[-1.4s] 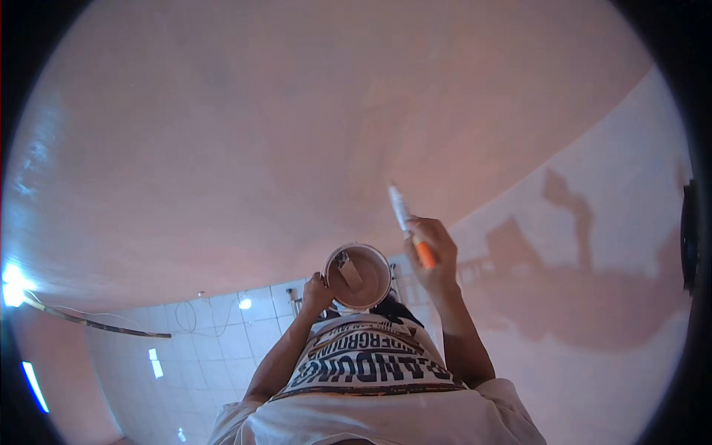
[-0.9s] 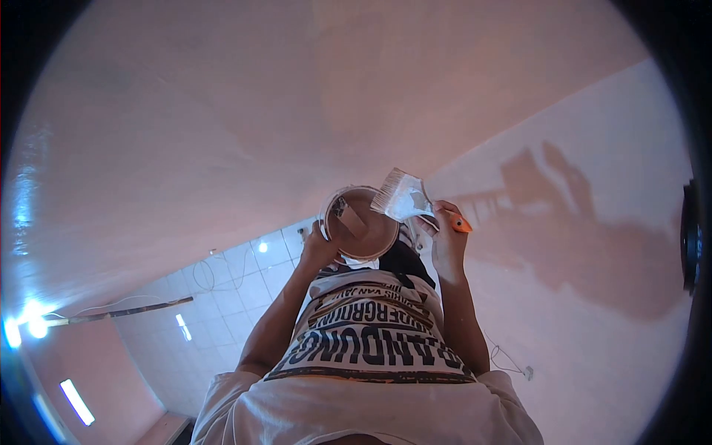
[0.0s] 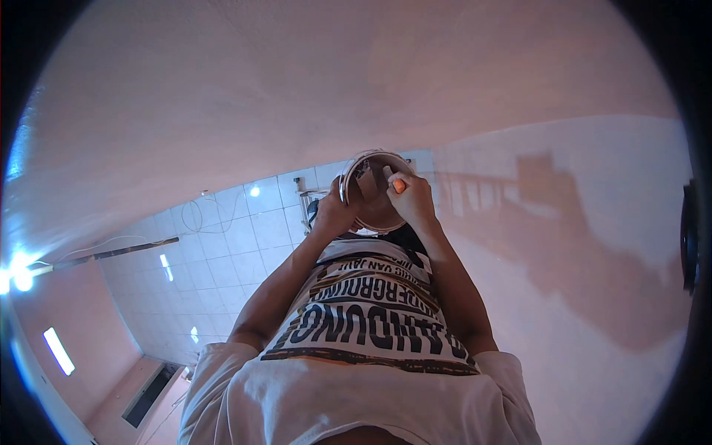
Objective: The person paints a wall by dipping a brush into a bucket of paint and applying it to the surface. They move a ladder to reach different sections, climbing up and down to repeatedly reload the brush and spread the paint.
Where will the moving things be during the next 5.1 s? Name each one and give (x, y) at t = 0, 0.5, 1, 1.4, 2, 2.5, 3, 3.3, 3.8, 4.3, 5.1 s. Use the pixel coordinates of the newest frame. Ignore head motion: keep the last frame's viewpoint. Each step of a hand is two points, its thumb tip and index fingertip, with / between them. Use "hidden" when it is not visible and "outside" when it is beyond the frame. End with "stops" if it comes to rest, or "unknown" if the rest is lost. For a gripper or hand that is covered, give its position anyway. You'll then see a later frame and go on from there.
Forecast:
paintbrush with orange handle tip: (394, 181) (385, 183) (420, 194) (420, 197) (467, 161) hidden (448, 155) (628, 107) (531, 122) hidden hidden
left hand: (356, 198)/(338, 176) (356, 198)/(342, 176) (360, 198)/(345, 176) (354, 194)/(342, 176) (356, 197)/(347, 184) (353, 197)/(343, 179) (356, 196)/(353, 186) (352, 199)/(350, 183) (356, 195)/(352, 185) (358, 191)/(351, 186) (359, 199)/(355, 190)
right hand: (390, 187)/(392, 180) (384, 187)/(385, 179) (427, 196)/(426, 191) (447, 209)/(442, 202) (476, 184)/(479, 177) unknown

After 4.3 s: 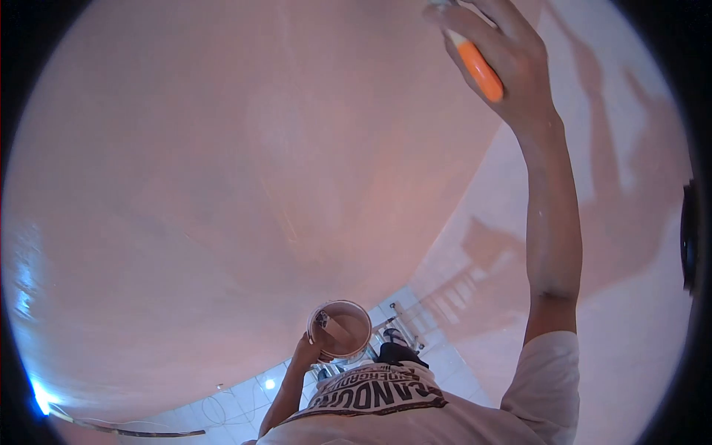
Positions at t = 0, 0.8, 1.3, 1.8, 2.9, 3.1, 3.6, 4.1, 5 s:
paintbrush with orange handle tip: (458, 36) outside (312, 271) (238, 103) (287, 242) (219, 134) (232, 267) (237, 285) (164, 289)
right hand: (442, 63)/(429, 39) outside (335, 286)/(334, 283) (266, 139)/(244, 131) (319, 253)/(306, 250) (248, 174)/(216, 152) (256, 276)/(245, 274) (259, 298)/(253, 294) (184, 295)/(175, 295)

